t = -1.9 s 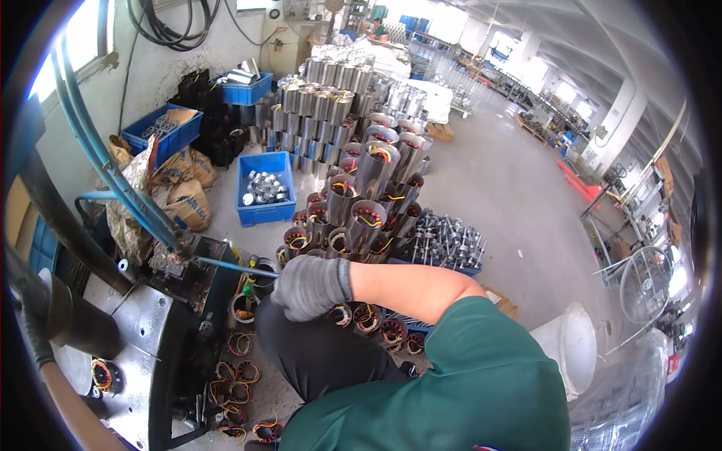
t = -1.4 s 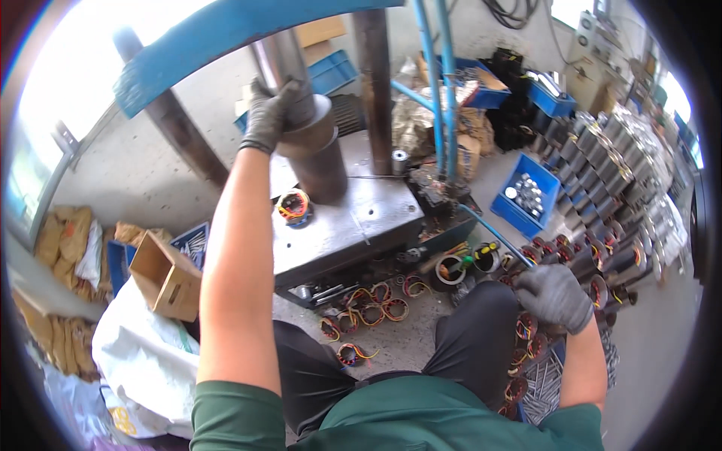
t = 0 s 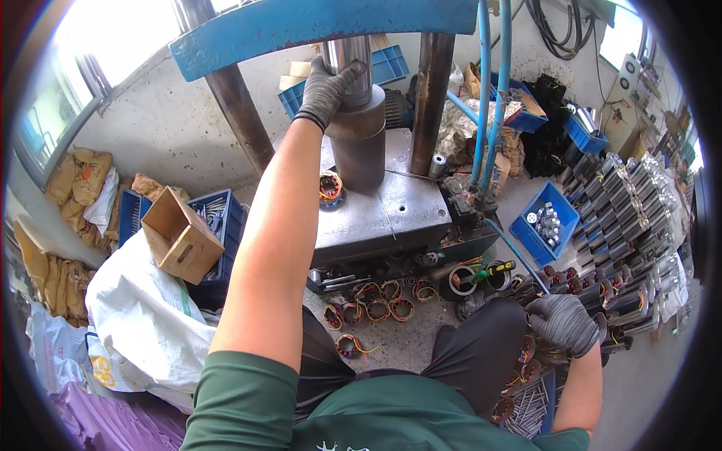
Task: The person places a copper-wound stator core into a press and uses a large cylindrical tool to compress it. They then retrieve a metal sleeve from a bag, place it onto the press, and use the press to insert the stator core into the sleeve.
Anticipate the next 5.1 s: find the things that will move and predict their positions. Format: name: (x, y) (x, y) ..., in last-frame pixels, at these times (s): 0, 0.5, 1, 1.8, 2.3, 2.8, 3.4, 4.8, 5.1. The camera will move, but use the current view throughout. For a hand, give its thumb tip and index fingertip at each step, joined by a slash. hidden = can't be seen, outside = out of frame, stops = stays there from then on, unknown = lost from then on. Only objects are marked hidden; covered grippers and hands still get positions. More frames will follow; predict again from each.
blue press lever with ball knob: (517, 255) (519, 250) (520, 253) (520, 251) (521, 253) (526, 227) (528, 189) (537, 247) (537, 247)
shiny steel motor sleeve: hidden (349, 70) (351, 72) (352, 71) (354, 69) (349, 73) (344, 76) (313, 215) (314, 229)
right hand: (535, 315)/(534, 304) (537, 307)/(535, 295) (540, 308)/(536, 294) (544, 303)/(538, 290) (544, 306)/(538, 293) (570, 206)/(569, 195) (537, 126)/(555, 112) (321, 250)/(331, 206) (313, 260)/(342, 229)

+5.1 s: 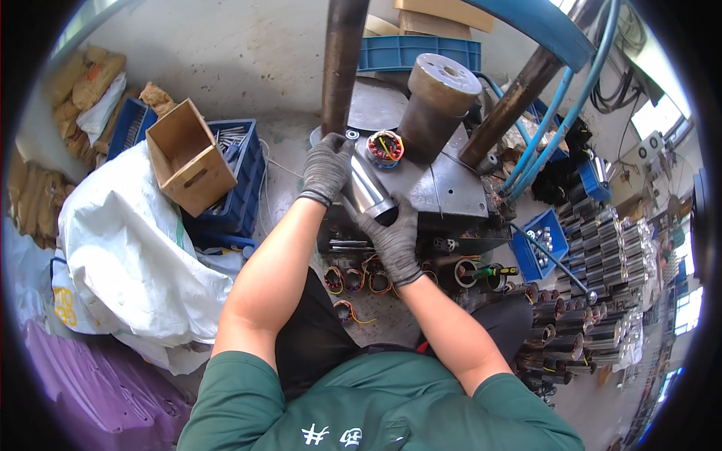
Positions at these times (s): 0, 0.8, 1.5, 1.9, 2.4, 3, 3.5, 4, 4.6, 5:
shiny steel motor sleeve: (364, 186) (342, 184) (325, 178) (335, 176) (403, 229) (492, 324) (507, 410) (456, 428) hidden hidden
short grey cylindrical pressing tool: hidden (360, 214) (504, 122) (472, 62) (468, 66) stops
left hand: (350, 143)/(342, 144) (341, 132)/(330, 135) (302, 132)/(297, 142) (312, 128)/(308, 137) (414, 188)/(404, 193) (453, 264)/(456, 252) (419, 270)/(425, 266) (401, 281)/(406, 276) (419, 263)/(420, 254) (403, 197)/(396, 189)
right hand: (358, 218)/(393, 194) (354, 197)/(366, 200) (496, 143)/(495, 114) (446, 75)/(486, 70) (452, 199)/(439, 201) (506, 348)/(506, 329) (508, 425)/(511, 421) (450, 434)/(448, 435) (514, 420)/(515, 416) (490, 297)/(491, 277)

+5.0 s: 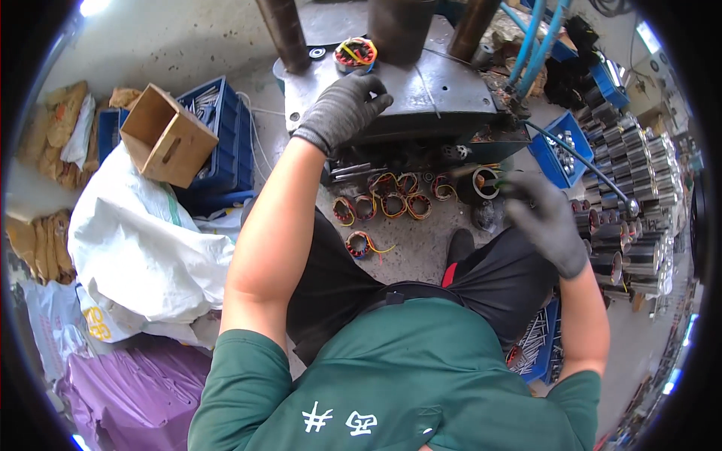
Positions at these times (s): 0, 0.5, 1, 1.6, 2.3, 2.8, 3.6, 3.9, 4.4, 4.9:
copper-wound stator core with leads: (359, 244) (359, 244) (369, 248) (383, 253) (479, 177) (458, 157) (469, 131) (464, 133) (460, 122) (451, 115)
copper-wound stator core with leads: (344, 211) (344, 211) (353, 218) (364, 227) (453, 168) (334, 77) (316, 77) stops
left hand: (389, 103)/(380, 96) (406, 102)/(395, 95) (401, 118)/(389, 108) (404, 117)/(392, 107) (453, 191)/(475, 136) (344, 83)/(328, 66) (439, 155)/(441, 80) (464, 172)/(455, 89) (465, 168)/(446, 88) (464, 157)/(437, 72)
right hand: (514, 209)/(511, 183) (378, 241)/(367, 232) (354, 244)/(340, 243) (382, 248)/(360, 235) (457, 169)/(443, 167) (478, 145)/(461, 147) (502, 117)/(474, 121) (497, 116)/(465, 120) (499, 116)/(458, 120) (494, 125)/(471, 112)

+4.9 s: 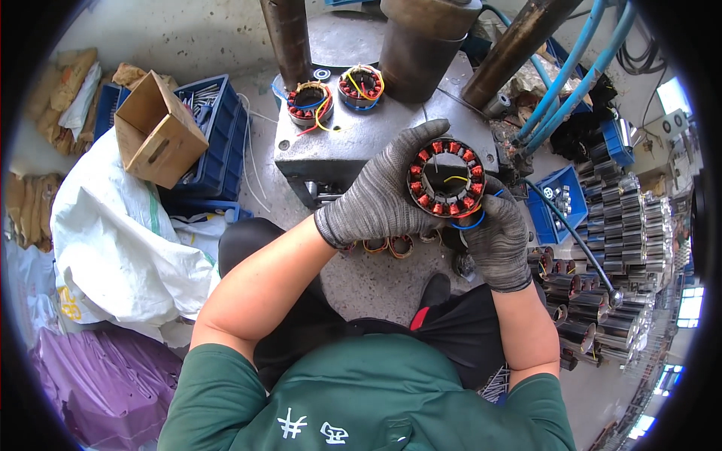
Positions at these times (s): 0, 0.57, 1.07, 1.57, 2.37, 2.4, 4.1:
copper-wound stator core with leads: (447, 178) (434, 153) (440, 172) (456, 199) (437, 202) (438, 203) (444, 214)
left hand: (451, 228)/(442, 127) (443, 200)/(417, 105) (446, 215)/(422, 120) (447, 248)/(439, 137) (434, 190)/(427, 169) (434, 192)/(426, 172) (436, 217)/(456, 199)
right hand: (491, 195)/(470, 174) (503, 187)/(500, 164) (465, 215)/(501, 171) (445, 245)/(470, 165) (461, 201)/(435, 179) (461, 201)/(436, 177) (452, 214)/(437, 192)

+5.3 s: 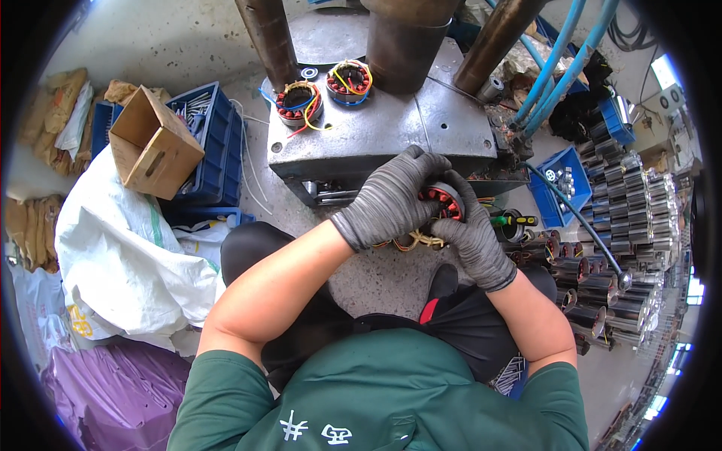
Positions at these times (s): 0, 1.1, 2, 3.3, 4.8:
copper-wound stator core with leads: (438, 210) (441, 175) outside outside outside
left hand: (435, 204)/(441, 164) (419, 201)/(442, 170) outside outside outside
right hand: (431, 230)/(441, 172) (498, 152)/(458, 149) (449, 156)/(431, 149) (436, 173)/(419, 154) (452, 191)/(436, 169)

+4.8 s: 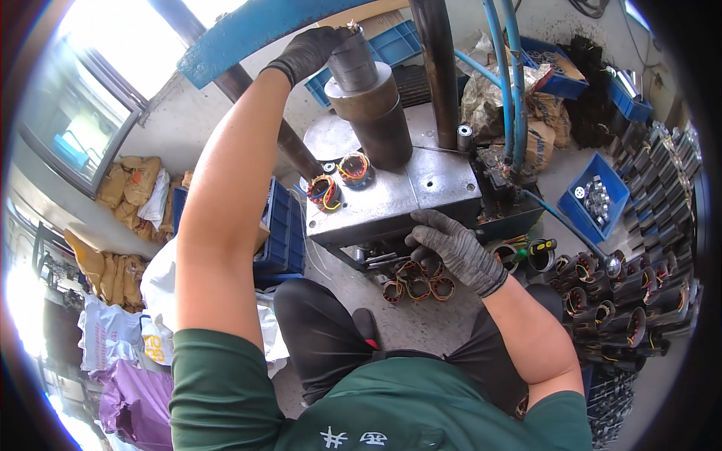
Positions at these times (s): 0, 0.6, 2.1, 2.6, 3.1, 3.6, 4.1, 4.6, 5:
pale striped cloth rag: hidden hidden hidden hidden hidden hidden (143, 418) (314, 378) (329, 369)
left hand: (346, 34)/(337, 39) (347, 33)/(339, 37) (234, 408)/(230, 407) (148, 413)/(147, 412) (166, 396)/(159, 395) (158, 413)/(164, 420) (155, 430)/(151, 428) (314, 379)/(307, 371) (341, 373)/(334, 364)
right hand: (416, 232)/(412, 219) (412, 241)/(409, 227) (463, 232)/(452, 223) (440, 243)/(435, 238) (468, 240)/(465, 237) (462, 240)/(460, 241) (288, 275)/(282, 271) (281, 320)/(283, 312) (293, 314)/(295, 308)

